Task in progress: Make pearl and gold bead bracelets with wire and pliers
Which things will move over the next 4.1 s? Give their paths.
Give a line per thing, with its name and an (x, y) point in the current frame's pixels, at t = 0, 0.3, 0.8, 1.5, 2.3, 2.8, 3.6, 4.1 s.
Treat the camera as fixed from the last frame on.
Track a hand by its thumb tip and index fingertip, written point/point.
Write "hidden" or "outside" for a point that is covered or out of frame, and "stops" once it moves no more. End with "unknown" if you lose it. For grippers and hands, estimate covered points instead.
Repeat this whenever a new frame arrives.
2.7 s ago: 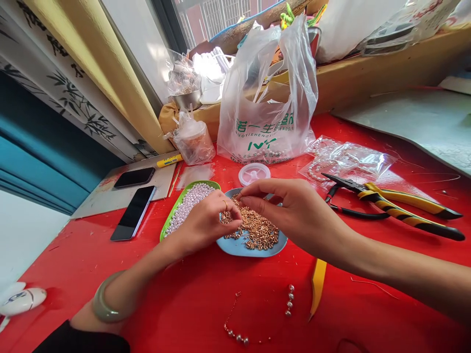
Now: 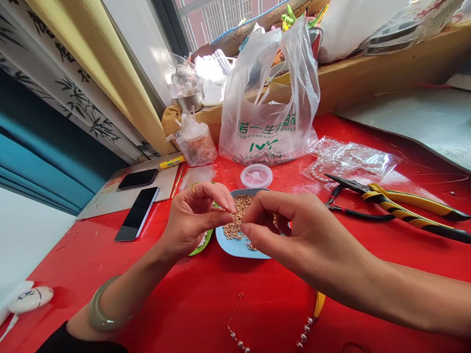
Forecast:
beaded wire bracelet strand: (300, 345) (300, 345) (299, 345) (299, 345) (302, 346) (299, 347) (303, 347) (311, 343)
left hand: (240, 216)/(226, 210) (239, 219)/(228, 213) (240, 220)/(229, 208) (237, 214)/(232, 215) (228, 197)/(232, 207) (202, 219)/(204, 224) (208, 208)/(208, 209) (228, 204)/(218, 200)
right hand: (248, 228)/(246, 242) (251, 229)/(252, 245) (246, 224)/(242, 238) (241, 225)/(233, 230) (239, 216)/(236, 223) (241, 211)/(235, 218) (242, 213)/(237, 222) (239, 221)/(239, 238)

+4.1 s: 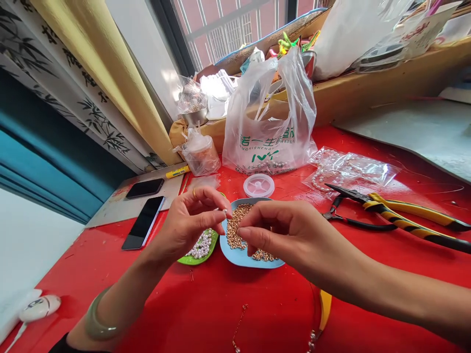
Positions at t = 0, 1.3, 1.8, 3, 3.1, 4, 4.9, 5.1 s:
beaded wire bracelet strand: (310, 347) (303, 344) (302, 344) (306, 346) (306, 346) (303, 352) outside outside
pearl bead: (226, 212) (231, 217) (232, 216) (235, 227) (235, 227) hidden hidden hidden
left hand: (231, 214)/(222, 210) (232, 212)/(233, 214) (235, 213)/(234, 210) (244, 233)/(235, 220) (244, 234)/(238, 210) (241, 222)/(238, 222) (250, 244)/(251, 250) (251, 248)/(251, 246)
right hand: (241, 230)/(242, 246) (248, 239)/(254, 253) (247, 238)/(255, 252) (249, 240)/(252, 253) (246, 238)/(248, 252) (240, 229)/(239, 240) (242, 223)/(238, 231) (243, 222)/(240, 232)

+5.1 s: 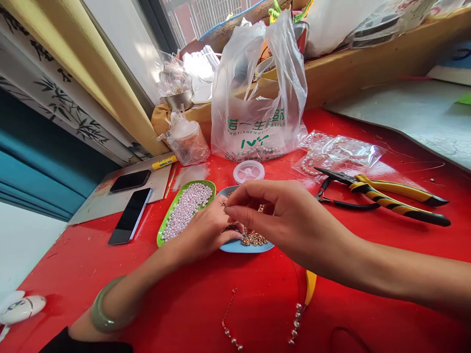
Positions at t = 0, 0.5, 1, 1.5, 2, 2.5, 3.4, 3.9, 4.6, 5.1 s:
beaded wire bracelet strand: (292, 339) (290, 340) (291, 342) (293, 335) (289, 331) (289, 332) (286, 326) (282, 326) (288, 331) (288, 330)
small gold bead: hidden hidden hidden (221, 198) (216, 209) (217, 212) hidden hidden hidden hidden
left hand: (241, 234)/(242, 232) (234, 226)/(237, 227) (238, 230)/(241, 230) (219, 197)/(217, 197) (220, 209)/(208, 203) (226, 214)/(209, 212) (203, 195)/(203, 196) (201, 204)/(205, 204) (213, 196)/(210, 193) (215, 196)/(213, 193)
right hand: (229, 209)/(225, 219) (228, 210)/(224, 219) (227, 211)/(223, 220) (230, 208)/(225, 220) (230, 220)/(228, 237) (230, 223)/(229, 239) (225, 210)/(221, 211) (230, 210)/(227, 220) (231, 210)/(227, 223) (226, 212)/(220, 222)

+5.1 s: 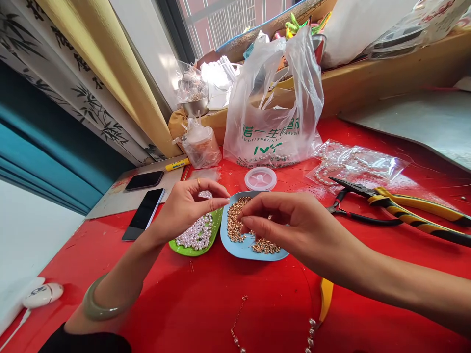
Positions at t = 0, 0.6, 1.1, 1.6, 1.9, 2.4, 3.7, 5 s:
pearl bead: hidden hidden hidden (230, 207) (236, 210) (236, 214) (239, 218) hidden
left hand: (230, 201)/(228, 198) (217, 205)/(221, 205) (219, 202)/(220, 203) (238, 207)/(229, 201) (243, 214)/(233, 209) (242, 216)/(235, 209) (241, 222)/(239, 216) (230, 215)/(245, 213)
right hand: (243, 219)/(236, 227) (243, 220)/(238, 228) (243, 220)/(238, 229) (245, 222)/(236, 233) (249, 227)/(239, 239) (250, 227)/(248, 242) (245, 222)/(238, 234) (243, 218)/(236, 223)

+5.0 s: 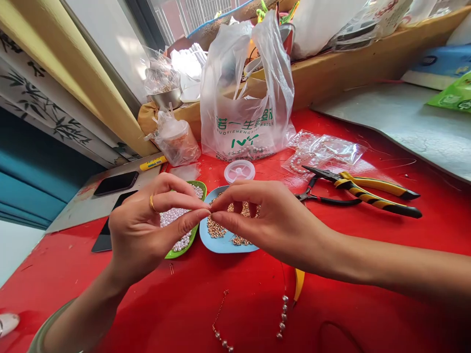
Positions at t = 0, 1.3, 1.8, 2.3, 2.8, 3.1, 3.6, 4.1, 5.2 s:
beaded wire bracelet strand: (281, 329) (273, 328) (276, 327) (274, 328) (277, 327) (277, 327) (276, 327) (275, 326) (268, 325)
small gold bead: hidden hidden hidden hidden (201, 205) (206, 211) (202, 215) (205, 218) hidden
left hand: (202, 211)/(211, 207) (216, 232)/(222, 234) (221, 228)/(220, 233) (223, 222)/(225, 219) (206, 205)/(201, 203) (209, 213)/(204, 206) (208, 216)/(202, 211) (212, 218)/(202, 213) (208, 210)/(209, 217)
right hand: (214, 213)/(208, 219) (221, 210)/(210, 217) (219, 211)/(210, 218) (218, 210)/(212, 221) (225, 223)/(221, 237) (222, 223)/(221, 239) (223, 226)/(222, 242) (224, 229)/(227, 247) (221, 206)/(205, 212)

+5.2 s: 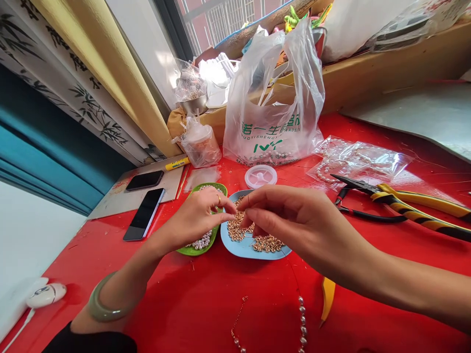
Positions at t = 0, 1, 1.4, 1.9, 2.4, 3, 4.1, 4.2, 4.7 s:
beaded wire bracelet strand: (303, 340) (304, 342) (305, 342) (315, 344) (317, 343) (316, 342) (315, 344) (316, 344) (318, 347)
pearl bead: hidden hidden (218, 199) (234, 209) (234, 215) (237, 219) hidden hidden hidden
left hand: (231, 214)/(231, 220) (207, 220)/(208, 223) (220, 199)/(218, 199) (241, 210)/(234, 204) (241, 217)/(235, 207) (240, 222)/(236, 214) (246, 223)/(236, 221) (245, 219)/(236, 218) (241, 222)/(240, 232)
right hand: (249, 211)/(234, 215) (247, 211)/(235, 222) (242, 213)/(235, 211) (247, 230)/(247, 245) (253, 233)/(254, 247) (258, 235)/(260, 250) (245, 227)/(236, 239) (242, 227)/(236, 239) (247, 212)/(239, 222)

